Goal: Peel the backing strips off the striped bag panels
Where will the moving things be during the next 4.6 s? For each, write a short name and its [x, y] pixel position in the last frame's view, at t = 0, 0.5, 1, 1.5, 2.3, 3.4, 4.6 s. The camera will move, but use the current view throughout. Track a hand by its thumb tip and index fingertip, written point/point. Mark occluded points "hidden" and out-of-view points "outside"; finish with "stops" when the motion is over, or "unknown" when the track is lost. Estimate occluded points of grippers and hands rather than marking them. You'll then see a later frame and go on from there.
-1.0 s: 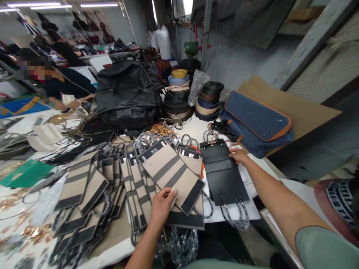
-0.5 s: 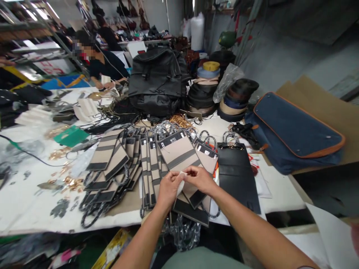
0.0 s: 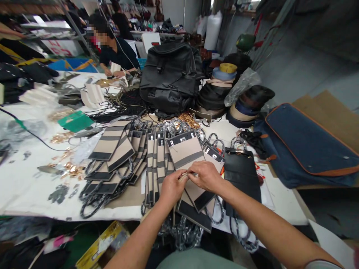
white tape strip: [184, 176] [182, 178] [180, 180] [177, 177] [186, 175] [180, 176] [174, 186]
left hand: [187, 177]/[190, 173] [188, 177]/[191, 179] [188, 177]/[187, 181] [178, 168]/[172, 179] [187, 178]/[188, 179] [184, 174]/[182, 180] [176, 174]/[171, 188]
right hand: [190, 175]/[188, 174] [192, 146]/[191, 148] [190, 134]/[193, 130] [181, 170]/[178, 168] [191, 175]/[189, 176] [182, 139]/[183, 136] [180, 171]/[177, 167]

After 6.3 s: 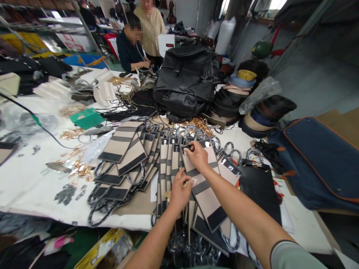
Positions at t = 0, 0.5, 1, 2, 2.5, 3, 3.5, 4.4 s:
white tape strip: [188, 183] [198, 195] [215, 212] [233, 207] [235, 201] [236, 192] [207, 190] [212, 198]
striped bag panel with black back: [208, 187] [213, 170] [293, 191] [264, 196] stops
left hand: [192, 180]/[194, 182] [203, 179]/[203, 177] [226, 200]/[218, 201] [240, 194]/[231, 201] [236, 204]/[233, 206] [235, 195]/[233, 197] [234, 190]/[232, 193] [221, 187]/[219, 190]
right hand: [187, 149]/[188, 147] [198, 169]/[202, 155] [335, 174]/[329, 164] [246, 201]/[237, 189] [243, 205]/[240, 201] [242, 196]/[239, 195] [240, 179]/[238, 181] [241, 171]/[239, 172]

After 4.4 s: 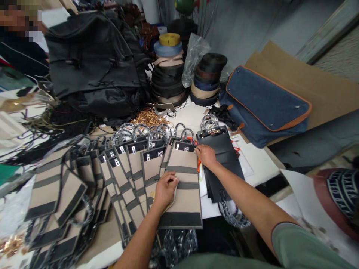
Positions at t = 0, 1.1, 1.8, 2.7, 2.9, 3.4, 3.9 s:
white tape strip: [171, 196] [180, 183] [174, 185] [170, 190] [173, 181] [174, 177] [171, 184]
left hand: [178, 179]/[177, 182] [182, 185]/[182, 182] [183, 182]/[179, 187] [174, 176]/[169, 186] [178, 185]/[176, 174] [175, 182]/[176, 177] [174, 180]/[175, 183]
right hand: [197, 149]/[197, 152] [184, 180]/[181, 179] [188, 146]/[189, 148] [175, 184]/[173, 180] [178, 180]/[177, 176] [180, 176]/[179, 178] [178, 145]/[178, 146]

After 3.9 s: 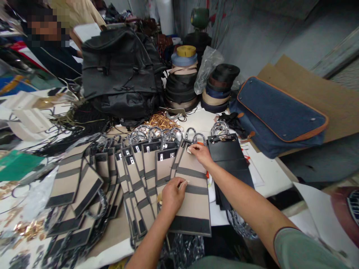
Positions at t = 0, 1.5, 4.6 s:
white tape strip: [182, 185] [195, 209] outside
striped bag panel with black back: [190, 188] [199, 182] hidden
left hand: [186, 182]/[186, 185] [208, 195]/[203, 186] outside
right hand: [190, 148]/[190, 150] [191, 175]/[198, 161] outside

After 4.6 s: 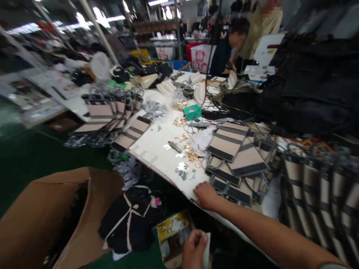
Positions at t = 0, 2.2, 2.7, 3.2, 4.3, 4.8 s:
white tape strip: [207, 250] hidden hidden outside outside outside
right hand: [198, 206]/[197, 198] outside outside outside outside outside

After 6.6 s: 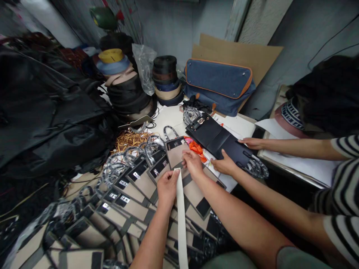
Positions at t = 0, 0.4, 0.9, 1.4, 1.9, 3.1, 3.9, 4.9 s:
white tape strip: [182, 220] [184, 247] [181, 242] [187, 213] [185, 211] [186, 229] [185, 214] [193, 234]
striped bag panel with black back: [188, 177] [188, 177] [188, 177] [188, 177] [188, 177] [188, 177] [188, 177] [221, 151]
left hand: [179, 171]/[179, 176] [181, 181]/[183, 180] [178, 183]/[181, 185] [182, 173]/[183, 176] [179, 171]/[180, 177] [182, 176]/[184, 177] [180, 172]/[181, 173] [181, 184]/[182, 185]
right hand: [183, 152]/[182, 152] [181, 179]/[179, 175] [182, 181]/[182, 181] [177, 142]/[176, 145] [176, 142]/[177, 145] [184, 172]/[184, 173] [169, 145]/[169, 144] [215, 126]/[212, 123]

